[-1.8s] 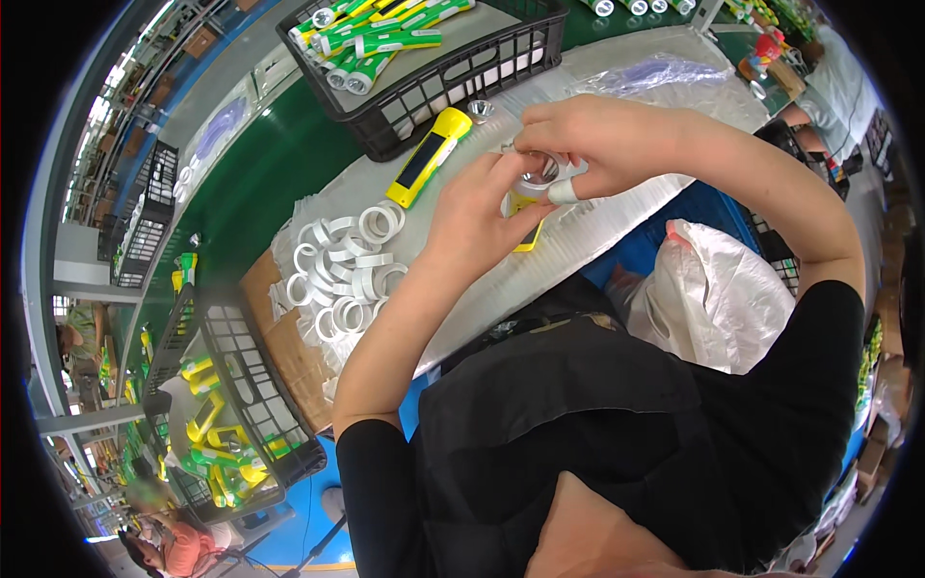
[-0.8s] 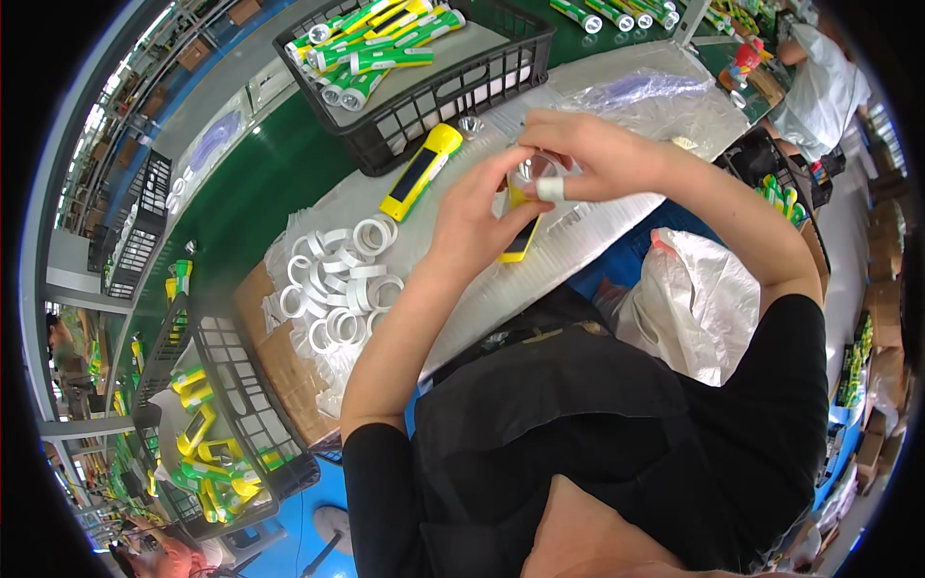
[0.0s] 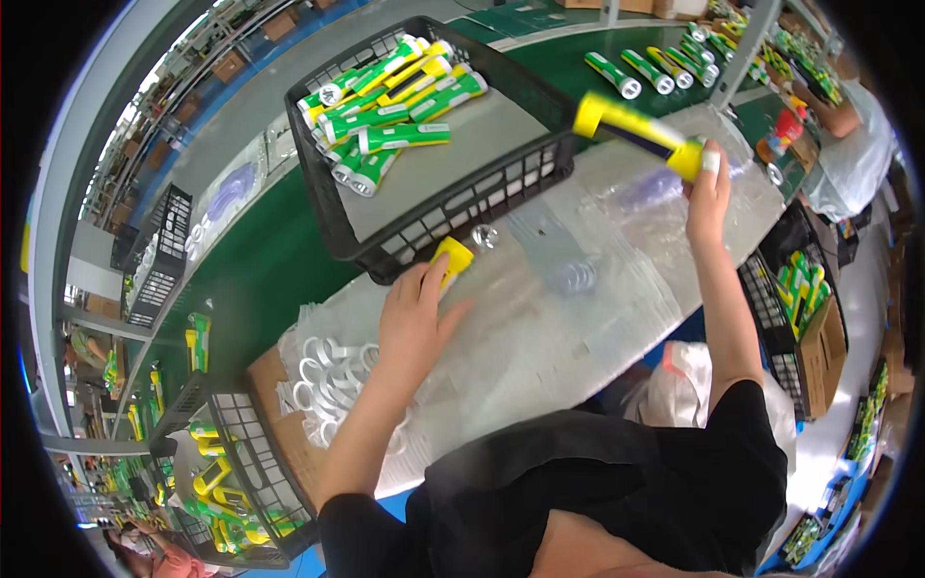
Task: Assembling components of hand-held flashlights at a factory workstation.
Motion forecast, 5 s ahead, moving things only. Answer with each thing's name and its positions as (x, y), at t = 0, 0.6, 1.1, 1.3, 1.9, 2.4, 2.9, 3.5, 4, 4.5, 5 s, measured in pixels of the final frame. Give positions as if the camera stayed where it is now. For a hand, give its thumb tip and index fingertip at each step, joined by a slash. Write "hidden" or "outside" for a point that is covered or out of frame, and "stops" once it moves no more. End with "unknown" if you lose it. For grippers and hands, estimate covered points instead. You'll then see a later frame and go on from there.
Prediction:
yellow and green flashlight: (643, 134) (592, 106) stops
yellow and green flashlight: (441, 272) (448, 278) (529, 429) (521, 457) (583, 416) (577, 415) (518, 460) (494, 471) (470, 394) (473, 373) (479, 387)
white plastic ring: (704, 163) (610, 122) stops
white plastic ring: hidden hidden hidden hidden hidden hidden hidden hidden hidden (430, 351) (458, 347)
left hand: (475, 304)/(453, 253) (467, 308)/(439, 251) (498, 350)/(490, 309) (508, 370)/(522, 346) (573, 345)/(580, 315) (556, 351)/(555, 301) (510, 432)/(521, 394) (497, 429)/(504, 408) (409, 365)/(379, 331) (451, 364)/(430, 333) (490, 379)/(462, 346)
right hand: (701, 143)/(685, 142) (607, 150)/(609, 149) (533, 401)/(509, 344) (517, 442)/(494, 391) (583, 367)/(562, 339) (577, 369)/(548, 340) (515, 422)/(490, 386) (489, 427)/(465, 401) (473, 365)/(453, 325) (458, 350)/(447, 311) (487, 350)/(458, 293)

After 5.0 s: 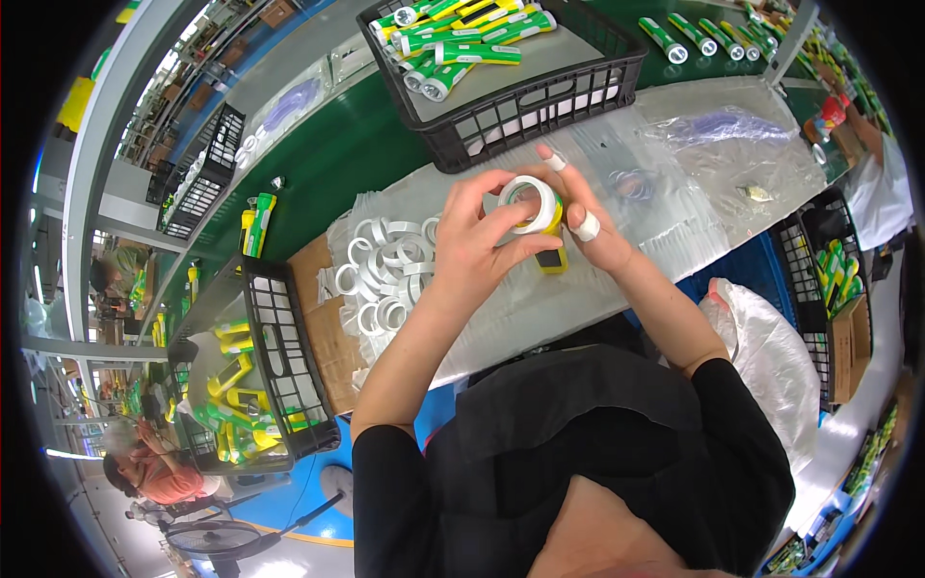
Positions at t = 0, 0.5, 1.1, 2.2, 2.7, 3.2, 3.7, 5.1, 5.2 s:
yellow and green flashlight: (546, 236) (566, 234) (569, 237) (567, 235) (610, 179) (669, 44) (640, 41) stops
yellow and green flashlight: (260, 224) (260, 224) (260, 224) (260, 224) (260, 224) (272, 206) (308, 151) (652, 278) (659, 278)
white plastic ring: (526, 205) (582, 193) (583, 184) (586, 191) (642, 166) (705, 63) hidden (665, 56) (665, 56)
left hand: (552, 244)/(531, 203) (587, 245)/(582, 206) (591, 224)/(581, 192) (588, 240)/(572, 169) (596, 210)/(584, 161) (281, 222)/(259, 217) (334, 166)/(307, 160) (625, 195)/(615, 157) (624, 198)/(617, 161)
right hand: (555, 209)/(529, 162) (600, 227)/(581, 184) (577, 207)/(597, 173) (586, 223)/(586, 179) (632, 163)/(630, 141) (686, 50)/(698, 50) (622, 57)/(612, 50) (664, 233)/(639, 215) (668, 236)/(643, 217)

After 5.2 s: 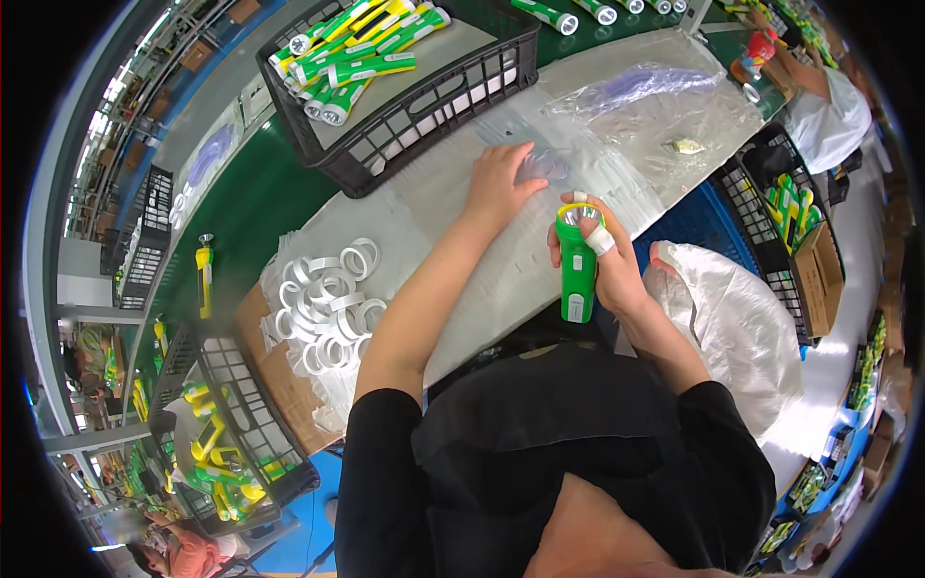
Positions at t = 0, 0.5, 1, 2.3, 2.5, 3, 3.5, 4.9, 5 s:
yellow and green flashlight: (578, 263) (489, 310) (423, 397) (442, 346) (432, 377) (434, 361) (440, 361) (448, 392) (446, 397)
left hand: (542, 180)/(528, 143) (476, 273)/(488, 233) (451, 328)/(429, 293) (459, 283)/(449, 257) (439, 271)/(432, 259) (424, 285)/(425, 275) (431, 289)/(425, 266) (456, 277)/(465, 240) (458, 284)/(466, 245)
right hand: (587, 213)/(560, 197) (490, 271)/(461, 256) (443, 283)/(430, 279) (469, 254)/(454, 246) (457, 228)/(441, 233) (450, 211)/(438, 217) (453, 199)/(440, 212) (484, 204)/(460, 204) (487, 207)/(463, 204)

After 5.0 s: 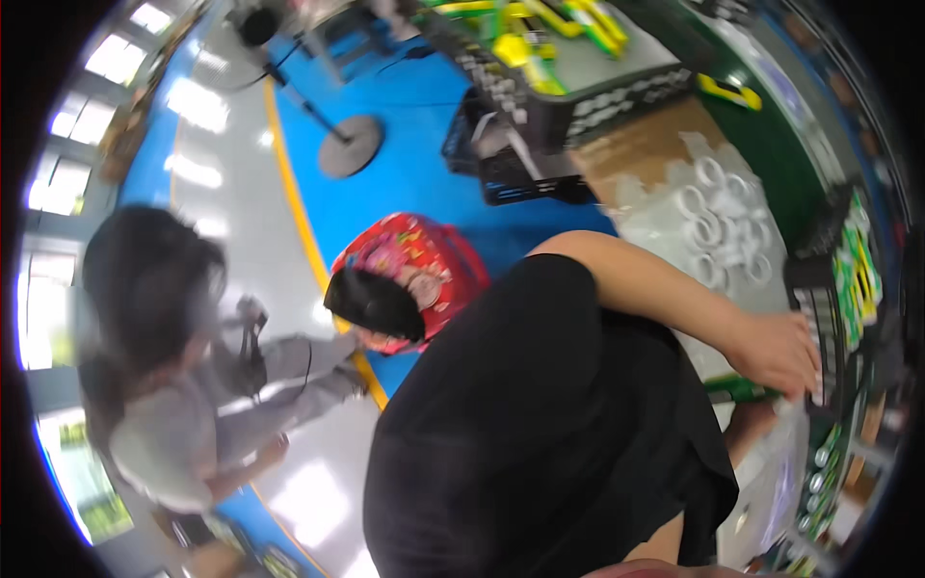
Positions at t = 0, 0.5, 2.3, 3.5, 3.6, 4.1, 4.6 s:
yellow and green flashlight: (740, 387) (785, 381) (755, 366) (803, 371) (802, 372) (807, 381) (800, 386)
white plastic ring: hidden hidden hidden (819, 346) (819, 347) (819, 363) (814, 386)
left hand: (794, 396)/(801, 396) (776, 372)/(810, 353) (754, 364)/(784, 361) (779, 361)/(797, 335) (777, 361)/(796, 337) (775, 367)/(804, 355) (775, 388)/(799, 376)
right hand: (778, 383)/(773, 359) (768, 372)/(775, 339) (753, 376)/(760, 339) (786, 345)/(791, 328) (786, 347)/(791, 326) (786, 364)/(808, 354) (787, 398)/(806, 377)

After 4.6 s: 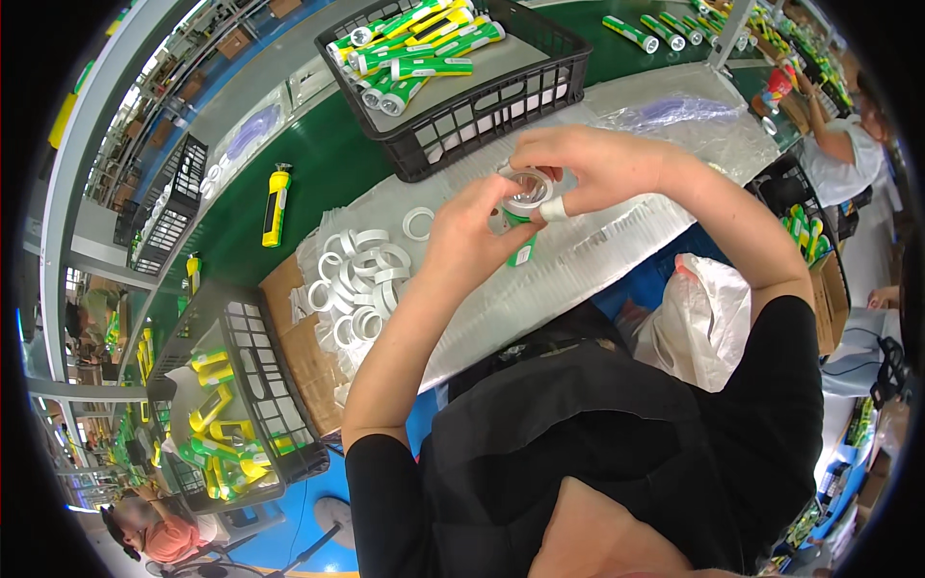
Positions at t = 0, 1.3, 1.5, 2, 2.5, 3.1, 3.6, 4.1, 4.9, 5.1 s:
yellow and green flashlight: (522, 227) (527, 222) (526, 226) (529, 230) (583, 180) (598, 45) stops
yellow and green flashlight: (276, 207) (276, 207) (276, 207) (276, 207) (276, 207) (297, 191) (424, 161) (548, 306) (567, 288) (583, 288)
white plastic ring: (528, 186) (534, 170) (533, 171) (542, 181) (611, 173) (616, 100) (615, 48) stops
left hand: (540, 225)/(523, 191) (543, 207)/(528, 178) (541, 210)/(525, 183) (546, 223)/(515, 153) (573, 214)/(566, 164) (306, 205)/(281, 193) (439, 188)/(403, 152) (530, 234)/(530, 215) (550, 244)/(559, 231) (590, 251)/(600, 227)
right hand: (552, 208)/(525, 176) (539, 205)/(547, 162) (530, 183)/(539, 142) (540, 206)/(534, 169) (606, 154)/(596, 137) (614, 53)/(625, 44) (501, 153)/(490, 135) (548, 306)/(514, 270) (544, 263)/(522, 245) (560, 257)/(541, 239)

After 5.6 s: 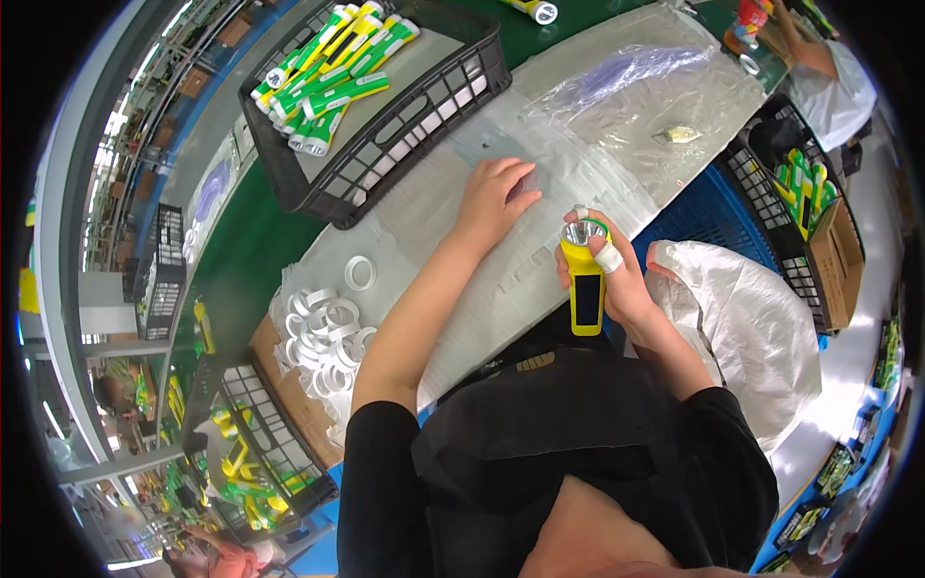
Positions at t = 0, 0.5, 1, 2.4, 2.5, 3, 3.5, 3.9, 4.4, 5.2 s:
yellow and green flashlight: (585, 277) (551, 292) (480, 339) (408, 294) (409, 295) (439, 394) (406, 277) (393, 292) (411, 287) (420, 281)
white plastic ring: hidden hidden hidden (357, 275) (359, 277) (287, 339) (365, 285) (371, 278) (415, 242) (438, 213)
left hand: (536, 200)/(528, 166) (475, 254)/(461, 222) (443, 319)/(442, 282) (380, 306)/(363, 277) (381, 308)/(364, 280) (309, 360)/(304, 329) (393, 321)/(364, 285) (393, 312)/(369, 278) (445, 272)/(414, 243) (460, 249)/(432, 226)
right hand: (596, 236)/(564, 220) (553, 251)/(520, 236) (450, 317)/(438, 298) (381, 290)/(364, 251) (384, 295)/(363, 249) (414, 469)/(341, 394) (388, 310)/(366, 258) (393, 282)/(362, 213) (449, 247)/(410, 225) (442, 248)/(440, 203)

